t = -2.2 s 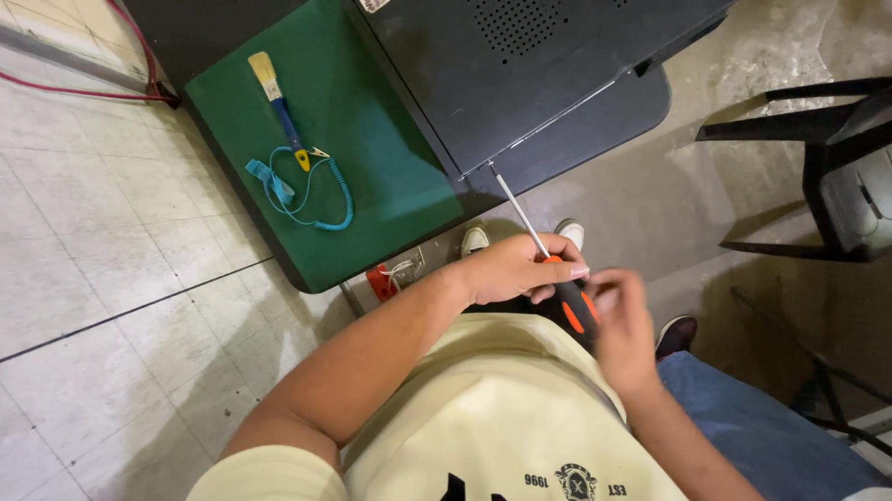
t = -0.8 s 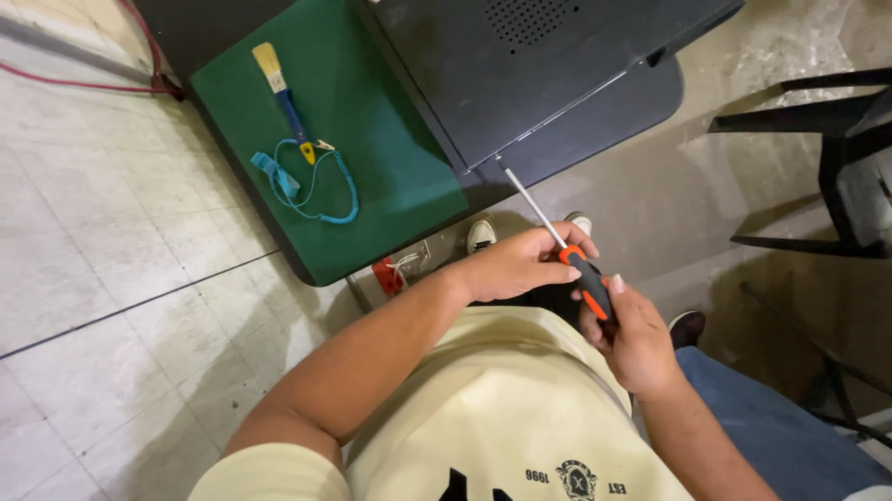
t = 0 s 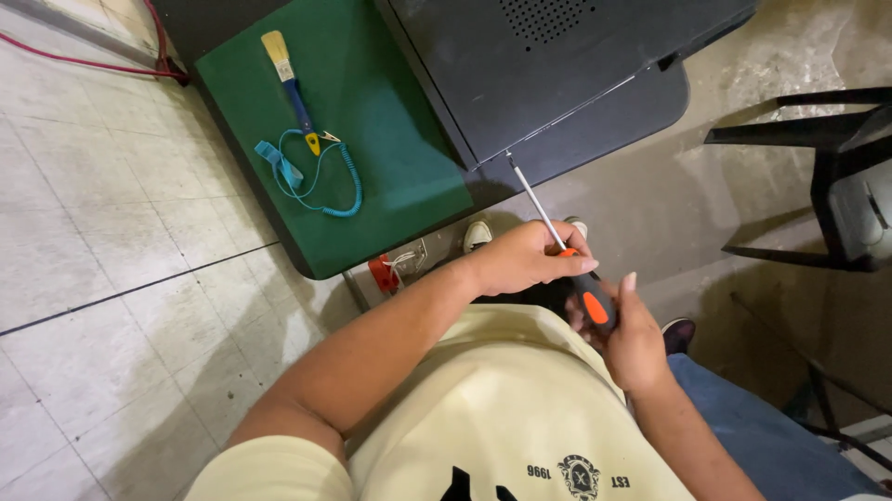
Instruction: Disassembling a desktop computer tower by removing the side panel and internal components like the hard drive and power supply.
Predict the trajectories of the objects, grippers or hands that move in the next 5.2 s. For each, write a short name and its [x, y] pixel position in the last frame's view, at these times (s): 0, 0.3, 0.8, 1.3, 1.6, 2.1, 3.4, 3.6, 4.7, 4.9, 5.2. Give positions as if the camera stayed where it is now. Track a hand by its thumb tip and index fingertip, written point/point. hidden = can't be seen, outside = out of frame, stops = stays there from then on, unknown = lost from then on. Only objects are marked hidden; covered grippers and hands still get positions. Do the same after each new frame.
orange and black screwdriver: [569, 253] [568, 252] [564, 253] [571, 248] [575, 250] [585, 259] [844, 27] outside outside outside outside
small panel screw: [509, 153] [507, 154] [505, 155] [506, 154] [506, 153] [513, 168] hidden hidden hidden [239, 54] [231, 62]
left hand: [591, 266]/[592, 260] [579, 270]/[593, 253] [585, 264]/[587, 263] [583, 250]/[592, 237] [501, 163]/[520, 150] [506, 159]/[514, 155] [501, 179]/[504, 182] [473, 204]/[471, 193] [252, 76]/[254, 78] [247, 57]/[246, 58] [244, 56]/[245, 66]
right hand: [630, 276]/[578, 295] [606, 287]/[583, 300] [586, 304]/[603, 288] [576, 295]/[606, 285] [584, 291]/[621, 287] [594, 304]/[614, 279] [824, 105]/[832, 86] [848, 4]/outside outside outside outside

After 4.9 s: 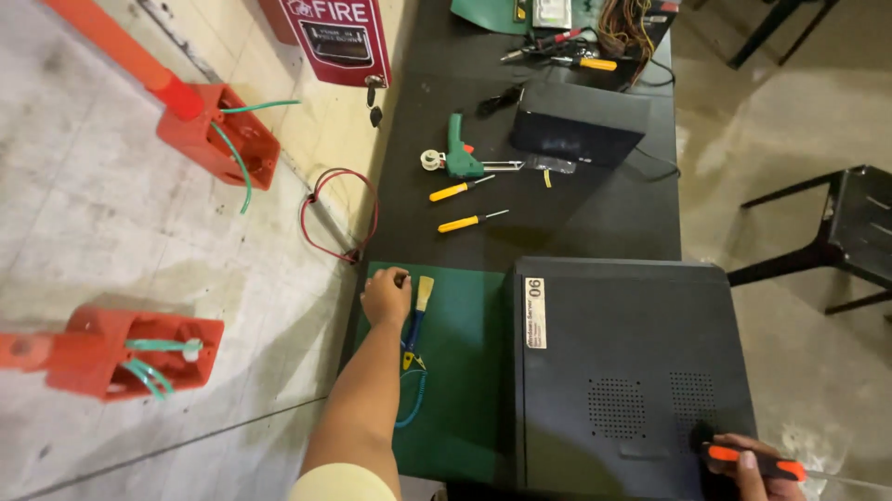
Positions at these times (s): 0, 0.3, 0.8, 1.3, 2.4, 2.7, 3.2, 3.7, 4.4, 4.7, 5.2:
orange and black screwdriver: [774, 466] [778, 460] [782, 462] [808, 452] [843, 460] outside [863, 441] [789, 430] [850, 489] outside outside
black vented side panel: [631, 383] [631, 383] [631, 383] [628, 381] [674, 408] [760, 390] [643, 400] [579, 356] [491, 306] [526, 276] [548, 214]
left hand: [407, 279]/[404, 277] [404, 276]/[400, 280] [425, 298]/[426, 294] outside/[548, 410] outside/[548, 457] [493, 489]/[532, 414] [508, 468]/[512, 411] [470, 445]/[465, 399] [398, 402]/[410, 377] [430, 372]/[450, 332] [525, 310]/[522, 278]
right hand: [746, 452]/[728, 439] [752, 446]/[733, 437] [756, 448]/[742, 439] [780, 434]/[760, 423] [805, 453]/[794, 447] outside [824, 436]/[800, 400] [764, 414]/[744, 405] [814, 464]/[795, 462] [805, 476]/[784, 474] outside

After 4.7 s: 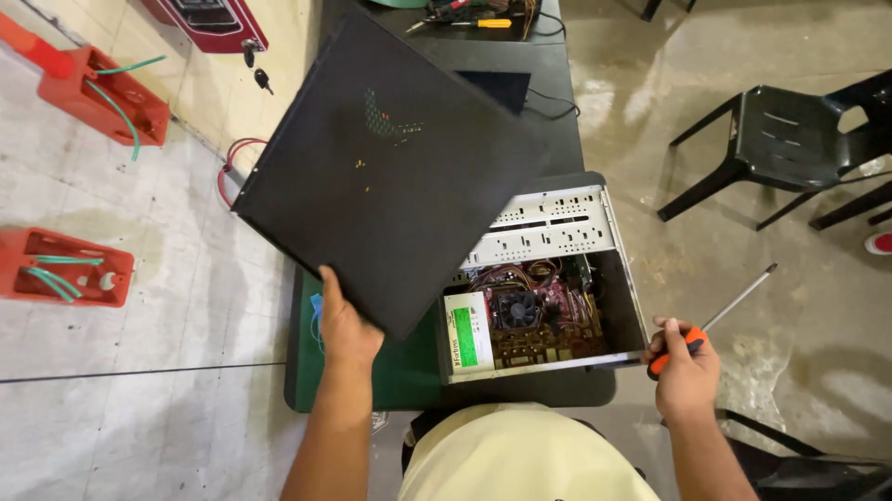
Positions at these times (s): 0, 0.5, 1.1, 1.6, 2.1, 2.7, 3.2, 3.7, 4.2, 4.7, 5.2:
orange and black screwdriver: [700, 334] [700, 374] [672, 365] [597, 317] [650, 315] [633, 314] [637, 309] [641, 304] [645, 300] [675, 303] [685, 332]
black vented side panel: [390, 174] [405, 124] [496, 143] [402, 192] [410, 159] [462, 65] [477, 81] [480, 68] [478, 83] stops
left hand: [323, 267]/[351, 245] [408, 214]/[408, 192] [464, 261]/[465, 226] [377, 333]/[370, 315] [328, 242]/[332, 219] [380, 73]/[374, 69] [407, 79]/[402, 74] [405, 72]/[396, 67] [392, 157]/[401, 155] [452, 312]/[431, 277] [448, 318]/[428, 285]
right hand: [671, 322]/[659, 325] [675, 362]/[661, 366] [645, 353]/[635, 374] [588, 319]/[588, 343] [636, 314]/[641, 322] [625, 320]/[633, 307] unknown

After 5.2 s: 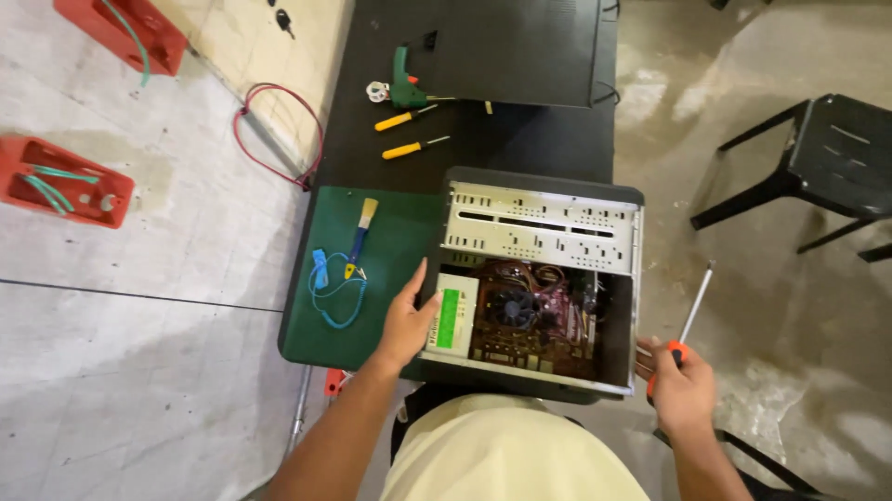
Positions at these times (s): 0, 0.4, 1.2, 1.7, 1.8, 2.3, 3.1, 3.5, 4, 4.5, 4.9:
orange and black screwdriver: [679, 345] [687, 320] [380, 282] [396, 257] [395, 257] [390, 251] stops
left hand: [438, 294]/[425, 259] [482, 340]/[498, 320] [387, 305]/[384, 315] [403, 284]/[384, 284] [402, 284]/[383, 284] [432, 304]/[454, 262] [488, 262]/[501, 221] [261, 328]/[285, 271] [246, 323]/[276, 281] [320, 276]/[345, 297] [381, 282]/[378, 278]
right hand: [654, 340]/[643, 344] [666, 311]/[636, 325] [632, 305]/[633, 282] [636, 358]/[621, 358] [643, 356]/[628, 358] [568, 299]/[555, 267] [521, 266]/[484, 217] [341, 295]/[324, 268] [236, 405]/[196, 369] [537, 302]/[529, 308] [625, 349]/[619, 345]

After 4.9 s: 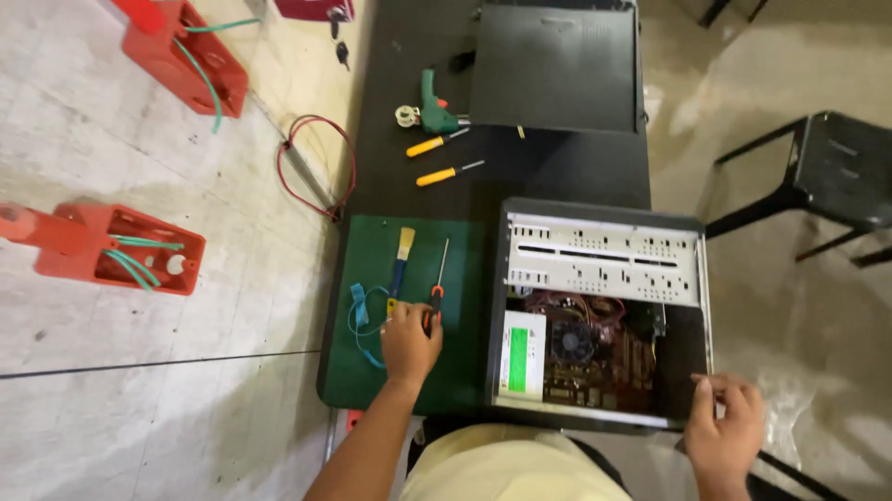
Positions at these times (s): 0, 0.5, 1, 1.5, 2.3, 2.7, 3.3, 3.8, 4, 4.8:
black plastic chair: [794, 484] [794, 484] [794, 484] outside [858, 496] outside outside [800, 374] [795, 368] [772, 368]
left hand: [436, 316]/[432, 312] [440, 316]/[438, 293] [465, 303]/[470, 299] [493, 311]/[479, 295] [502, 305]/[489, 298] [502, 305]/[484, 297] [505, 303]/[488, 295] [491, 304]/[477, 298] stops
right hand: [707, 380]/[698, 376] [674, 359]/[702, 355] [757, 383]/[716, 377] outside/[785, 497] [884, 476]/outside outside outside/[841, 483] outside outside [827, 491]/[826, 496]

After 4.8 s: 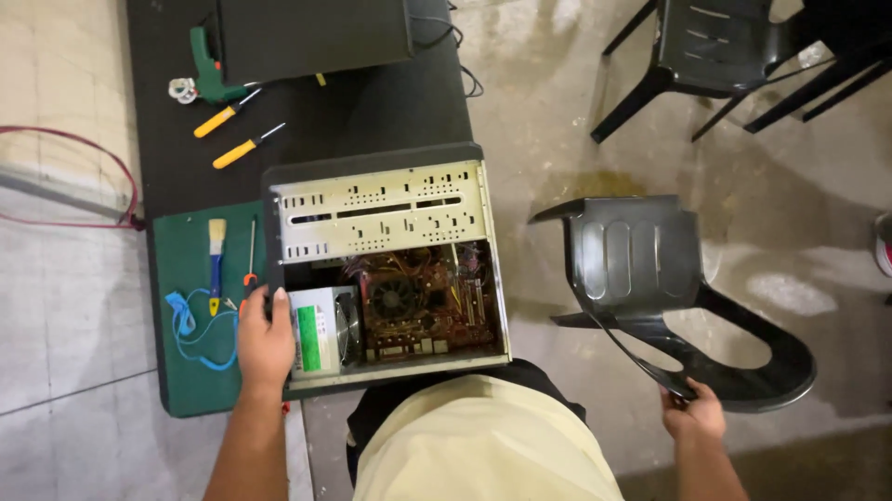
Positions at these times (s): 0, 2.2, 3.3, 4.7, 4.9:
black vented side panel: [315, 35] [315, 35] [315, 35] [651, 194] [614, 268]
black plastic chair: [641, 271] [628, 242] [750, 186] stops
right hand: [690, 377]/[692, 381] [767, 326]/[772, 303] [564, 83]/[565, 80] [678, 264]/[683, 264] [632, 319]/[634, 320]

